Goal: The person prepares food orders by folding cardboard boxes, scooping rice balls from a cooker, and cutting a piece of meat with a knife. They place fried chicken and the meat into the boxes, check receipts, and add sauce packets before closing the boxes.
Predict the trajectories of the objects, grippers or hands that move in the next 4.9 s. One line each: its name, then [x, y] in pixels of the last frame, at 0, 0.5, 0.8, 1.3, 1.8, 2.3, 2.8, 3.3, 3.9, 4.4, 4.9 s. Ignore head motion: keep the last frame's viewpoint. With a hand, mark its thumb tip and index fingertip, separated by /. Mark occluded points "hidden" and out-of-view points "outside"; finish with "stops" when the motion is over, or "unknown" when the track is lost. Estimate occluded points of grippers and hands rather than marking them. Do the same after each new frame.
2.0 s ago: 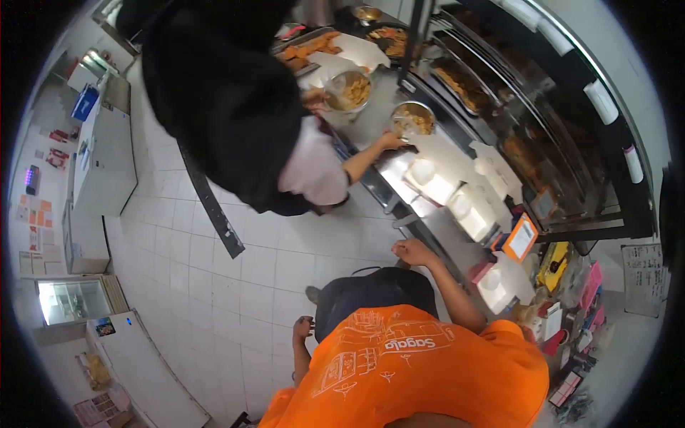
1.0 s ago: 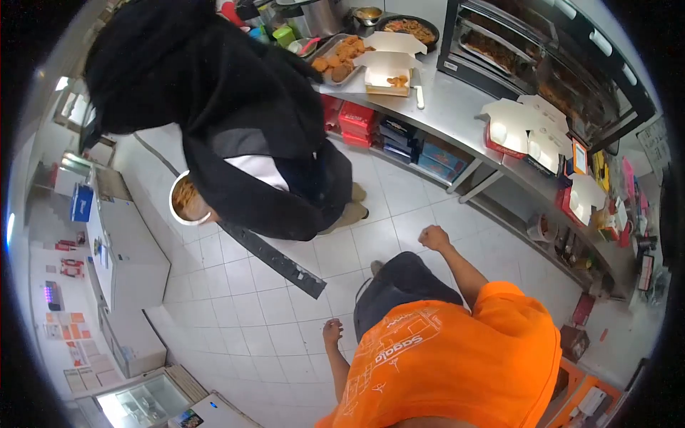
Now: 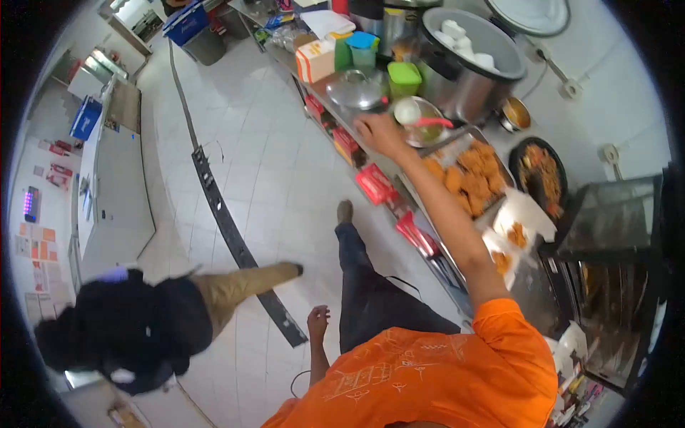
small green, orange and yellow carton: [317, 59] [291, 13] outside [439, 38] [572, 276] [624, 289] [624, 289] [624, 289] [624, 289] hidden hidden
open takeaway box with chicken pieces: [519, 230] [519, 230] [519, 230] [519, 230] [519, 230] [518, 232] [545, 292] [551, 292] [551, 292] hidden hidden
open takeaway box with chicken pieces: [499, 260] [499, 260] [499, 260] [499, 260] [499, 260] [499, 263] [527, 289] [543, 305] [552, 259] hidden hidden
left hand: [324, 303]/[326, 302] [309, 55]/[301, 46] [325, 57]/[316, 48] [302, 54]/[300, 50] [467, 198]/[469, 196] [482, 245]/[475, 237] [502, 265]/[502, 258] [523, 290]/[523, 287] [427, 224]/[433, 211] [250, 126]/[248, 117] [253, 28]/[254, 25]
right hand: [355, 123]/[357, 122] [310, 39]/[311, 38] [310, 6]/[308, 0] [496, 127]/[494, 131] [566, 300]/[567, 300] [525, 245]/[526, 242] [543, 310]/[544, 309] [554, 346]/[553, 343] [488, 200]/[485, 198] [286, 37]/[287, 38] [288, 17]/[289, 18]

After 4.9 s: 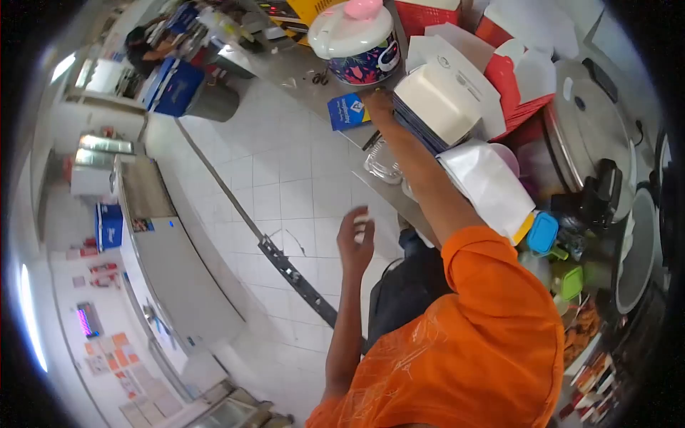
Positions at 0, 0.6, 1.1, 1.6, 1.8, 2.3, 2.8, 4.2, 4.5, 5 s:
small green, orange and yellow carton: [484, 249] [484, 249] [484, 249] [484, 249] [484, 249] [484, 249] [484, 249] [484, 249] [484, 249] [498, 233]
left hand: [371, 219]/[366, 206] [373, 115]/[364, 91] [372, 113]/[379, 112] [356, 132]/[345, 129] [340, 119]/[335, 117] [325, 90]/[335, 97] [308, 118]/[303, 107] [385, 272]/[409, 262] [422, 280]/[452, 259] [465, 248]/[465, 234]
right hand: [365, 98]/[366, 98] [368, 66]/[370, 64] [397, 124]/[414, 119] [426, 154]/[422, 150] [468, 92]/[469, 89] [336, 137]/[350, 117] [351, 141]/[358, 150] [391, 336]/[393, 336] [415, 340]/[415, 342] [482, 248]/[518, 253]

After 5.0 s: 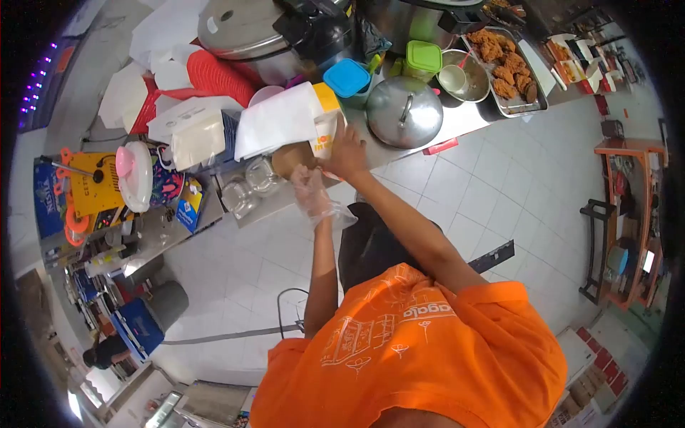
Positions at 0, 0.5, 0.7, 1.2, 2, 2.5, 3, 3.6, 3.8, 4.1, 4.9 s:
small green, orange and yellow carton: [325, 126] [322, 118] [316, 112] [568, 94] [521, 37] stops
brown meat patty: [530, 92] [530, 92] [530, 92] [530, 92] [530, 92] [552, 86] [541, 79] [536, 83] [540, 76] [546, 74] [545, 72]
large white-handled knife: hidden hidden hidden [553, 68] [553, 68] [553, 68] [559, 73] [570, 84] [562, 78] [556, 82] [552, 79]
left hand: [314, 167]/[304, 161] [338, 157]/[320, 146] [332, 169]/[311, 159] [444, 118]/[431, 109] [540, 91]/[535, 81] [560, 82]/[548, 77] [550, 78]/[538, 78] [546, 83]/[535, 74] [549, 77]/[537, 67] [547, 63]/[539, 56] [545, 60]/[540, 56]
right hand: [326, 149]/[344, 113] [332, 141]/[350, 108] [339, 119]/[347, 94] [589, 116]/[589, 108] [544, 43]/[538, 41] [560, 76]/[558, 67] [569, 85]/[566, 85] [585, 104]/[583, 101] [578, 98]/[577, 97] [568, 96]/[568, 96] [565, 93]/[565, 92]

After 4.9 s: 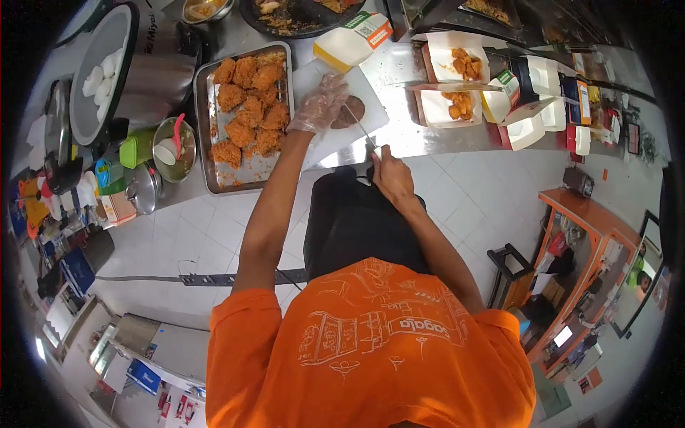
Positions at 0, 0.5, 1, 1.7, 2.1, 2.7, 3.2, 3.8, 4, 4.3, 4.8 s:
large white-handled knife: [359, 124] [368, 115] [362, 126] [370, 122] [377, 125] [386, 129] [365, 121] [388, 127] [369, 124] [357, 123] [348, 125]
left hand: [343, 92]/[344, 81] [358, 121]/[347, 90] [345, 100]/[332, 76] [345, 82]/[337, 64] [372, 109]/[365, 96] [351, 91]/[356, 77] [343, 86]/[343, 68] [338, 120]/[335, 98] [343, 128]/[329, 111] [337, 124]/[330, 107] [334, 98]/[324, 76]
right hand: [375, 154]/[384, 150] [389, 152]/[397, 151] [380, 158]/[388, 150] [383, 148]/[391, 142] [392, 165]/[394, 162] [387, 154]/[391, 149] [376, 144]/[385, 137] [402, 164]/[410, 154] [391, 166]/[400, 149] [380, 163]/[386, 153] [364, 155]/[373, 154]

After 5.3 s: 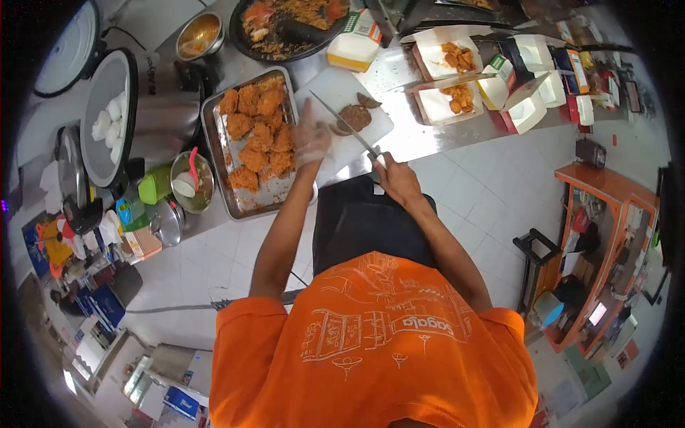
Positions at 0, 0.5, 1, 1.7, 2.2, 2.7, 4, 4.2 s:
small green, orange and yellow carton: [355, 42] [355, 42] [355, 42] [355, 42] [359, 49] [380, 99] [620, 93] [643, 127]
brown meat patty: [353, 119] [361, 118] [349, 129] [362, 62] [358, 62] [390, 125] [618, 94] [642, 130]
large white-handled knife: [349, 128] [424, 146] [410, 145] [351, 112] [351, 104] hidden hidden hidden
left hand: [329, 118]/[315, 93] [360, 126]/[372, 112] [355, 129]/[353, 126] [350, 49]/[354, 38] [313, 110]/[312, 102] [290, 132]/[286, 121] [616, 140]/[611, 131] [639, 152]/[635, 146]
right hand: [379, 160]/[388, 154] [432, 186]/[435, 188] [421, 183]/[424, 183] [371, 134]/[379, 124] [368, 64]/[373, 59] [396, 122]/[395, 104] [592, 84]/[591, 81] [607, 153]/[604, 149]

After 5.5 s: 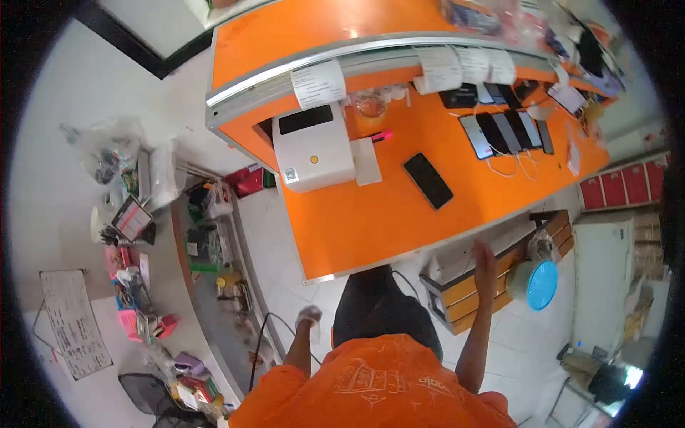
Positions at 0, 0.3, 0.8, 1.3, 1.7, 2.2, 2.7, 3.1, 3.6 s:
left hand: [318, 310]/[318, 311] [330, 308]/[330, 311] [343, 312]/[342, 314] [344, 311]/[344, 314] [336, 307]/[337, 310] [367, 322]/[368, 325] [396, 330]/[397, 333] [400, 328]/[400, 330] [398, 321]/[397, 322]
right hand: [478, 252]/[476, 243] [383, 109]/[372, 94] [359, 72]/[356, 67] [431, 99]/[427, 96] [484, 106]/[479, 102] [500, 84]/[494, 80] [527, 82]/[515, 82] [555, 68]/[544, 65] [520, 66]/[515, 68]

